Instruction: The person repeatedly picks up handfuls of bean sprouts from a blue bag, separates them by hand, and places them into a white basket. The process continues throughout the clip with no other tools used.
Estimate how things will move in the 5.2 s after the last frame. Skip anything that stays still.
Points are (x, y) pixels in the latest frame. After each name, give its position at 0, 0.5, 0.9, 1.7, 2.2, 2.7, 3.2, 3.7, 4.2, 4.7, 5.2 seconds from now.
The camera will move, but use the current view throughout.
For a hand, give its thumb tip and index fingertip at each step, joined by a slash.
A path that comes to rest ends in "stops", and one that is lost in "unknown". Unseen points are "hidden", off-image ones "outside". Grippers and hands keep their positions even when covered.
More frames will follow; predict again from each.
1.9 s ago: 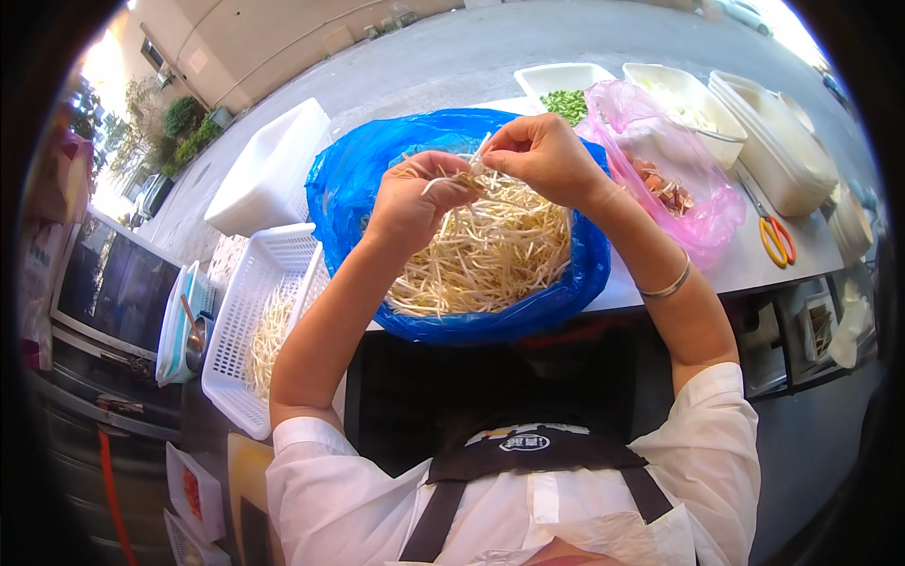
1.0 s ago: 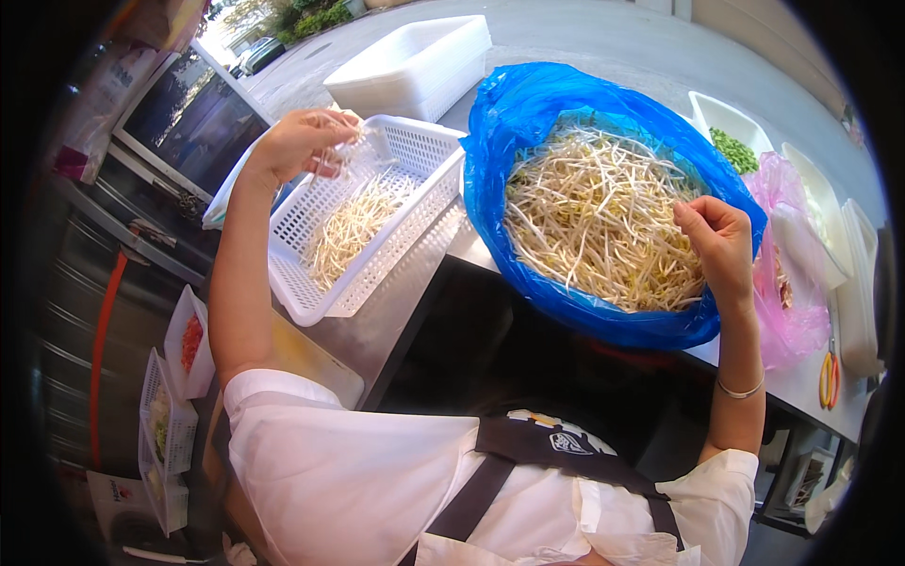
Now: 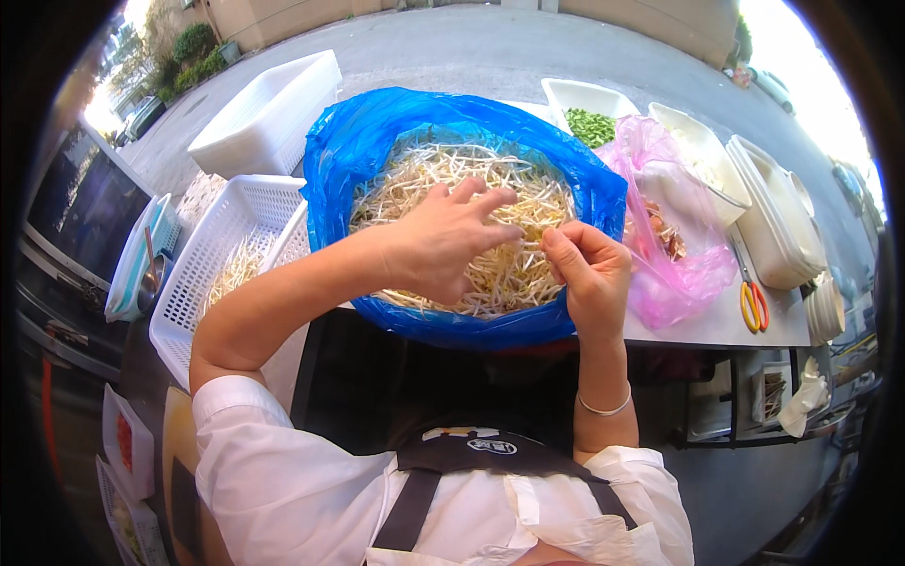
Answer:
handful of bean sprouts: hidden (430, 186) (438, 121) (428, 158) (429, 177) (424, 190) (423, 194) (406, 173) (412, 179) (427, 180) (423, 193)
left hand: (460, 274)/(515, 232) (427, 178)/(429, 164) (439, 129)/(439, 120) (413, 179)/(425, 161) (419, 190)/(431, 180) (434, 208)/(445, 201) (422, 209)/(439, 202) (386, 164)/(409, 151) (401, 175)/(415, 159) (413, 184)/(421, 167) (417, 192)/(427, 178)
right hand: (549, 235)/(544, 242) (558, 236)/(551, 246) (553, 228)/(549, 228) (497, 153)/(492, 154) (467, 177)/(477, 187) (427, 164)/(430, 158) (439, 165)/(446, 160) (485, 147)/(478, 155) (434, 186)/(431, 177) (455, 181)/(453, 196) (430, 172)/(438, 164)

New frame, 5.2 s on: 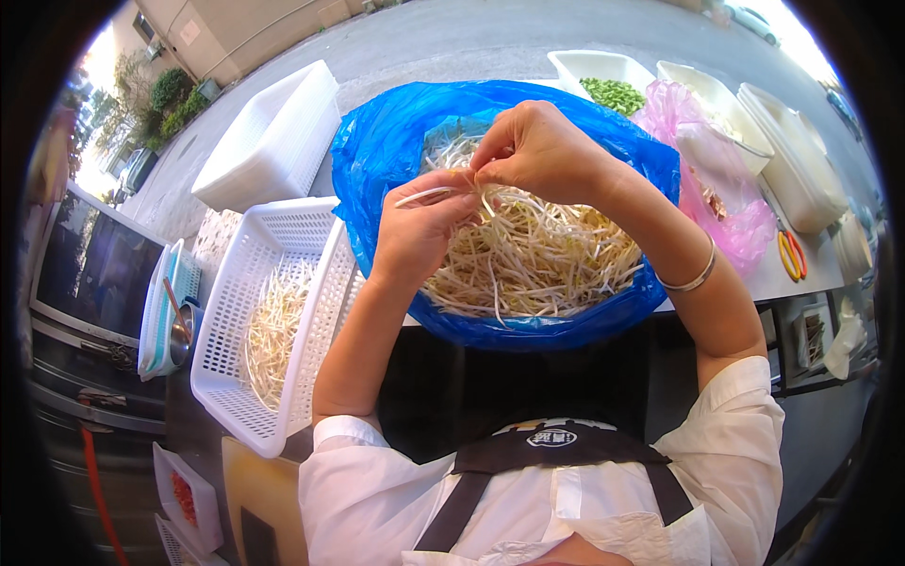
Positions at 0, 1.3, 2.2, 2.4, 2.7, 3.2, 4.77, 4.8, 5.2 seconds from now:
handful of bean sprouts: (474, 192) (460, 182) (444, 189) (453, 179) (396, 103) hidden hidden hidden hidden
handful of bean sprouts: hidden hidden hidden hidden hidden hidden (417, 143) (428, 129) (454, 167)
left hand: (468, 193)/(474, 176) (437, 169)/(460, 159) (440, 177)/(446, 165) (451, 163)/(454, 153) (365, 98)/(379, 90) (230, 281)/(217, 279) (414, 158)/(426, 145) (415, 142)/(425, 133) (447, 164)/(454, 157)
right hand: (480, 170)/(484, 159) (516, 156)/(516, 162) (734, 130)/(733, 122) (740, 152)/(734, 141) (706, 149)/(697, 134) (681, 163)/(672, 144) (548, 160)/(544, 151) (543, 160)/(539, 150) (542, 160)/(536, 161)

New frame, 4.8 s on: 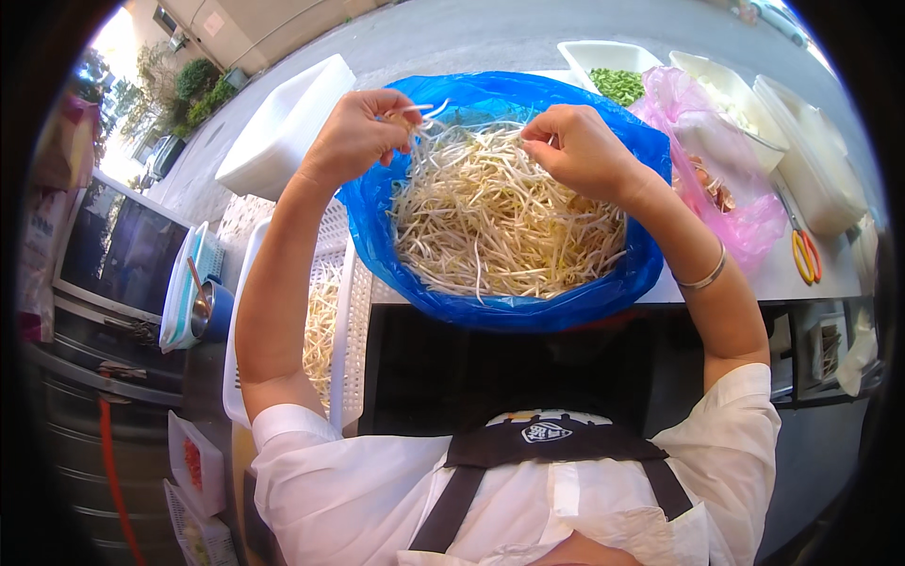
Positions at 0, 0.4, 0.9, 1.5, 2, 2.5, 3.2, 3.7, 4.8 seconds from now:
handful of bean sprouts: (420, 120) (447, 155) (445, 183) (430, 174) (444, 140) (456, 151) (450, 170) (450, 166) (441, 154)
left hand: (407, 132)/(418, 124) (439, 152)/(447, 146) (430, 187)/(432, 174) (410, 170)/(419, 162) (425, 138)/(430, 130) (440, 162)/(453, 147) (460, 176)/(467, 169) (459, 174)/(459, 173) (441, 151)/(449, 152)
right hand: (530, 147)/(529, 137) (531, 147)/(527, 148) (506, 146)/(491, 135) (494, 159)/(492, 159) (517, 150)/(523, 155) (498, 144)/(495, 147) (487, 140)/(476, 138) (462, 151)/(464, 155) (526, 147)/(512, 147)

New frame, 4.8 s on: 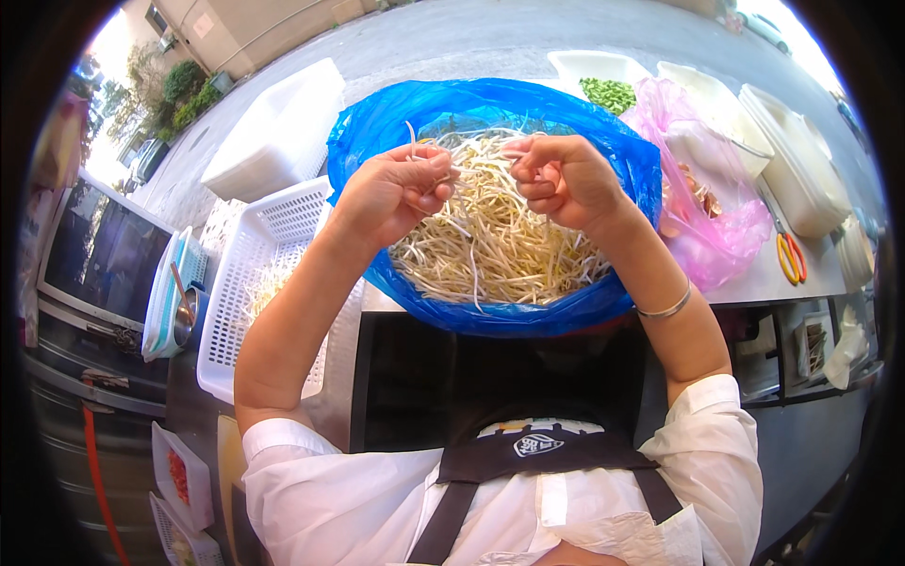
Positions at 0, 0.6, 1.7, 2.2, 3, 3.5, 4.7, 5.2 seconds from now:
handful of bean sprouts: (438, 158) (447, 170) (423, 165) (438, 157) (480, 174) (463, 178) (481, 202) (473, 192)
left hand: (439, 155)/(446, 157) (442, 157)/(449, 159) (414, 151)/(424, 148) (430, 142)/(442, 146) (464, 144)/(480, 149) (451, 155)/(467, 159) (481, 170)/(499, 189) (458, 150)/(488, 164)
right hand: (525, 154)/(510, 153) (487, 163)/(500, 177) (710, 88)/(709, 100) (646, 151)/(645, 148) (505, 195)/(506, 186) (514, 166)/(518, 172) (515, 156)/(516, 158) (551, 150)/(543, 130)

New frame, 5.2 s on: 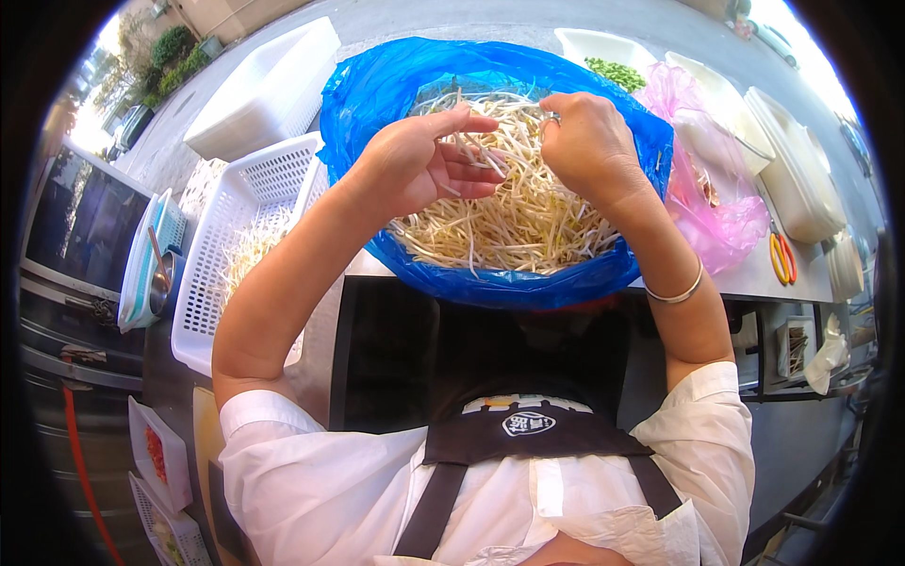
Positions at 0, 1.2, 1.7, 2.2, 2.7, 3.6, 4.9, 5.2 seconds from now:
handful of bean sprouts: (475, 153) (488, 135) (486, 135) (478, 125) (505, 116) (559, 100) hidden hidden
handful of bean sprouts: hidden hidden hidden hidden hidden hidden (377, 179) (418, 101)
left hand: (464, 108)/(493, 126) (472, 108)/(496, 118) (469, 106)/(488, 112) (473, 112)/(486, 117) (464, 147)/(458, 153) (553, 115)/(548, 110) (375, 189)/(377, 187) (406, 95)/(412, 95)
right hand: (559, 118)/(552, 97) (505, 130)/(512, 147) (519, 128)/(507, 123) (550, 141)/(549, 142) (622, 148)/(615, 145) (582, 104)/(571, 100) (540, 75)/(540, 77) (543, 80)/(539, 79)

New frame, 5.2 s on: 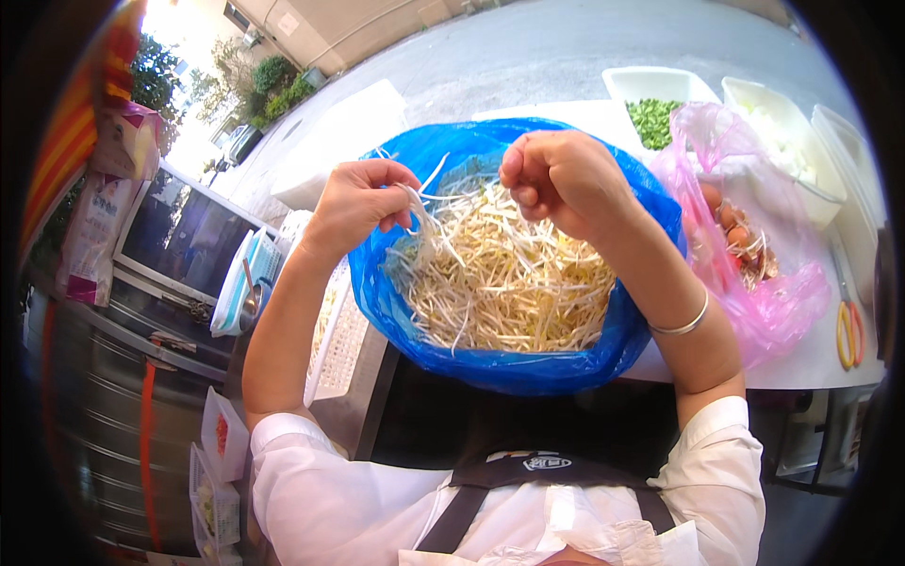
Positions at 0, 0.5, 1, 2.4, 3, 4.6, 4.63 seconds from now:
handful of bean sprouts: (420, 198) (437, 180) (444, 187) (430, 187) (447, 173) hidden hidden
left hand: (408, 195)/(415, 193) (409, 165)/(422, 155) (412, 176)/(421, 163) (396, 187)/(405, 167) (405, 165)/(418, 151) (432, 281)/(444, 266) (429, 271)/(441, 257)
right hand: (522, 168)/(513, 171) (510, 154)/(502, 151) (484, 197)/(481, 179) (467, 211)/(466, 204) (498, 187)/(498, 206) (504, 193)/(489, 195) (503, 188)/(490, 190)

